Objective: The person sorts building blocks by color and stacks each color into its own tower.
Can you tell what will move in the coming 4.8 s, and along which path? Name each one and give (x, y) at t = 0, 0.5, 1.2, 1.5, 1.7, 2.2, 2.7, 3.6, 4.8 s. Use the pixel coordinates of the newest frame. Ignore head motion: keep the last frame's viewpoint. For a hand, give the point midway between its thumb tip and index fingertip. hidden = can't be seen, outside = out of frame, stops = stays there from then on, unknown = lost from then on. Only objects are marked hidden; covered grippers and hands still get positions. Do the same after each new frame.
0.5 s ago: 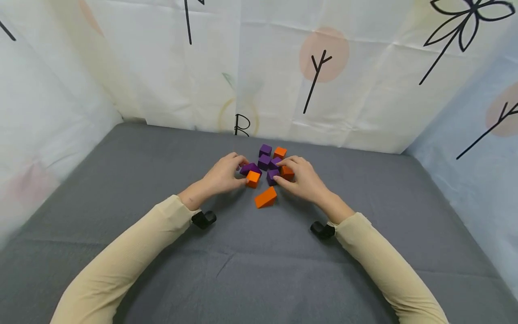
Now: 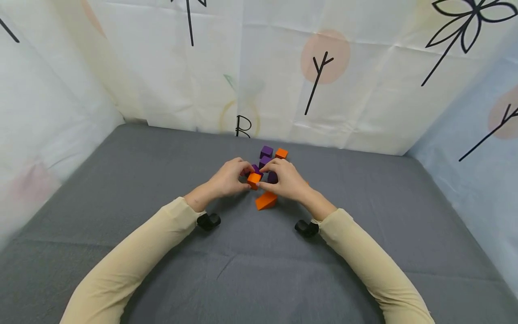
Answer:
orange cube: (254, 180) (254, 180) (250, 180) (246, 181) (243, 182) (233, 188) (223, 193) stops
left hand: (250, 181) (251, 181) (247, 182) (243, 183) (240, 183) (230, 190) (219, 195) stops
right hand: (258, 180) (257, 182) (252, 181) (248, 182) (245, 183) (234, 190) (224, 197) (228, 190) (271, 175)

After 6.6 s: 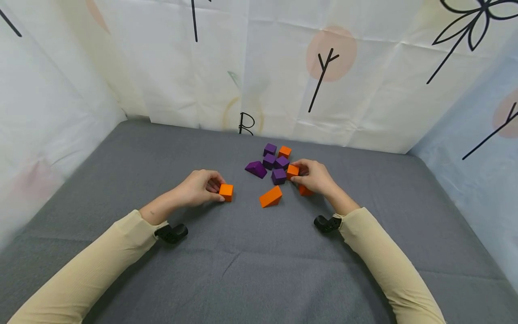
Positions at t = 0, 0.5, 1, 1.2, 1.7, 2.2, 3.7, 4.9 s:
orange cube: (293, 171) (295, 167) (290, 163) (283, 164) (267, 170) (251, 179) (239, 193) (239, 194)
right hand: (292, 172) (294, 167) (288, 163) (281, 164) (264, 171) (248, 180) (236, 195) (260, 179)

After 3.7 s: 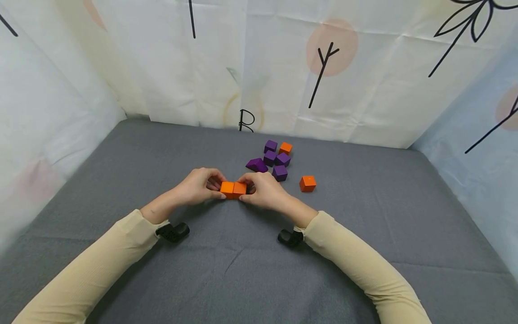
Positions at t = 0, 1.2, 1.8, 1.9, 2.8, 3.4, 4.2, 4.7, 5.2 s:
orange cube: (308, 184) (308, 184) (308, 184) (308, 184) (308, 184) (304, 184) (300, 176) (289, 166) (263, 169)
right hand: (237, 192) (261, 176) (279, 175) (281, 175) (295, 184) (300, 183) (297, 174) (286, 164) (260, 167)

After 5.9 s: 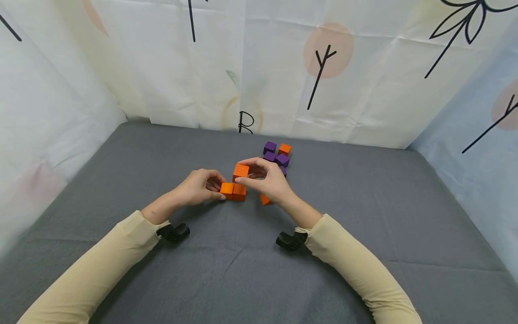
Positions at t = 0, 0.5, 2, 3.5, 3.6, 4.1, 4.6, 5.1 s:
orange cube: (240, 173) (232, 178) (227, 184) stops
right hand: (236, 173) (227, 178) (227, 181) (267, 156) (269, 154) (278, 145) (282, 144) (283, 146)

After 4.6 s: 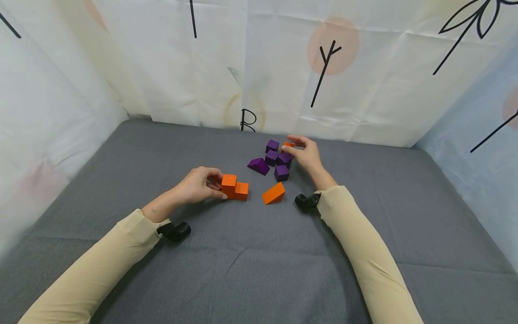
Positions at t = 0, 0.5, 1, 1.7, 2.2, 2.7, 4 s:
orange cube: (288, 146) (288, 147) (288, 147) (286, 147) (288, 146) (286, 141) (264, 157)
right hand: (285, 142) (286, 144) (287, 144) (286, 146) (288, 143) (287, 138) (263, 155)

